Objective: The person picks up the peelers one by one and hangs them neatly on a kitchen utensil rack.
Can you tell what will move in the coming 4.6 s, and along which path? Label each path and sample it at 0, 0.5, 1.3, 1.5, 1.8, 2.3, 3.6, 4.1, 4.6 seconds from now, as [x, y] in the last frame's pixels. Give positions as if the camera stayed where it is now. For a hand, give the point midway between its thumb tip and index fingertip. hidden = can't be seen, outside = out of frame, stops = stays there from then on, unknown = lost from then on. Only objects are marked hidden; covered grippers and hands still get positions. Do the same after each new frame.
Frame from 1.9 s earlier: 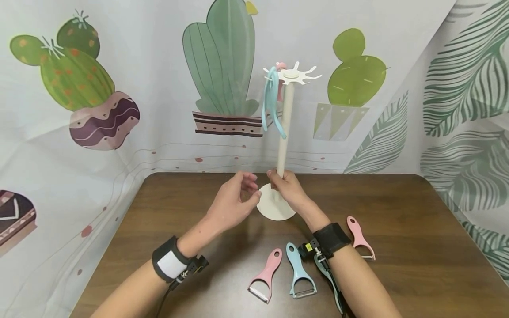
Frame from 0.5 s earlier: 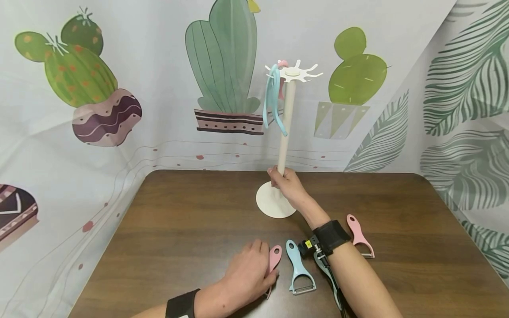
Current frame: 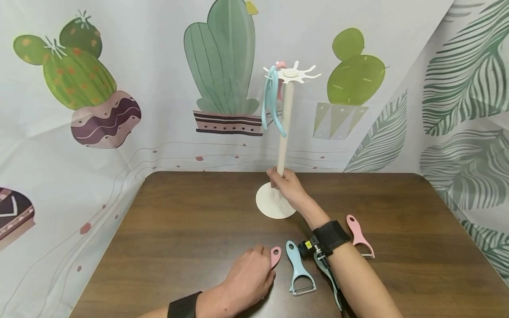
pink peeler: [274, 261] [274, 261] [273, 251] [274, 244] [275, 234] [279, 215] [287, 169] [299, 148] [296, 112]
left hand: [265, 264] [265, 265] [267, 251] [270, 244] [272, 232] [277, 210] [285, 165] [296, 144] [292, 112]

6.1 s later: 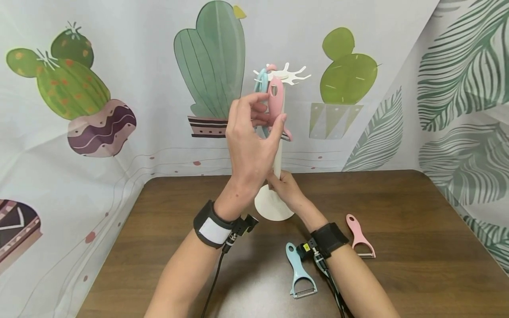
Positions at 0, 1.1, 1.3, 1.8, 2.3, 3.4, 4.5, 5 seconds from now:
left hand: [272, 106] [258, 120] [254, 135] [256, 161] [280, 145] [284, 150] stops
right hand: [265, 179] [265, 179] [266, 179] [266, 179] [266, 179] [267, 180] [273, 173] [308, 192]

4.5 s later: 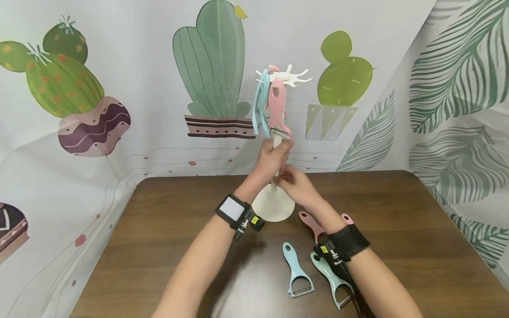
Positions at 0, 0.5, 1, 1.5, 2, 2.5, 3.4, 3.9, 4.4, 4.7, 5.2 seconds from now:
pink peeler: [348, 219] [348, 219] [348, 219] [347, 228] [349, 229] [352, 231] [351, 227] [345, 212] [338, 192] [332, 175] [319, 149]
right hand: [271, 173] [305, 192] [320, 213] [347, 222] [347, 232] [348, 235] [349, 229] [344, 216] [337, 195] [333, 180] [321, 154]

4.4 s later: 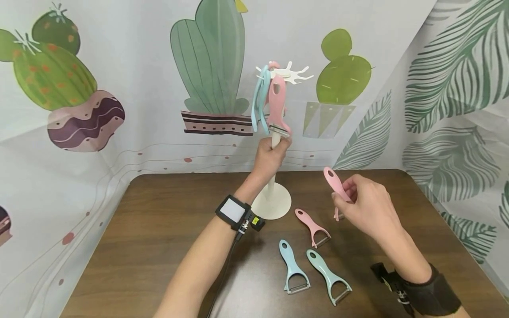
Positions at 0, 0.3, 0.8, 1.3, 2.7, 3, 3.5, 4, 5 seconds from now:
pink peeler: [340, 191] [335, 174] [324, 148] [318, 113] [301, 102] [300, 102] [297, 101] stops
right hand: [335, 193] [331, 178] [321, 153] [316, 121] [299, 109] [298, 107] [295, 111] [296, 120] [312, 172]

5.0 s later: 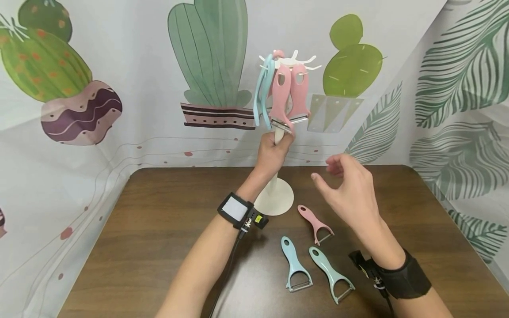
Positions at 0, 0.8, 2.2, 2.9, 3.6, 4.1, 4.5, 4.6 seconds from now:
pink peeler: [316, 223] [316, 223] [314, 220] [315, 219] [317, 212] [315, 198] [316, 190] [316, 188]
right hand: [317, 169] [319, 204] [313, 223] [313, 224] [315, 215] [313, 201] [314, 193] [314, 192]

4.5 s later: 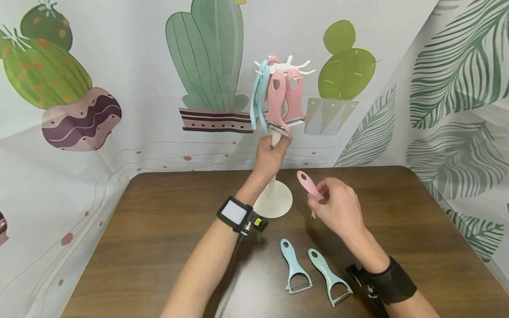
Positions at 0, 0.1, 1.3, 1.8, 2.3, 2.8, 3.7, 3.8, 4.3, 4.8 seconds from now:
pink peeler: [313, 191] [313, 189] [318, 162] [322, 152] [324, 138] [327, 122] [323, 95] [321, 94] [315, 86] [313, 85]
right hand: [311, 195] [311, 193] [317, 167] [320, 157] [324, 143] [327, 127] [323, 98] [321, 96] [315, 91] [312, 89]

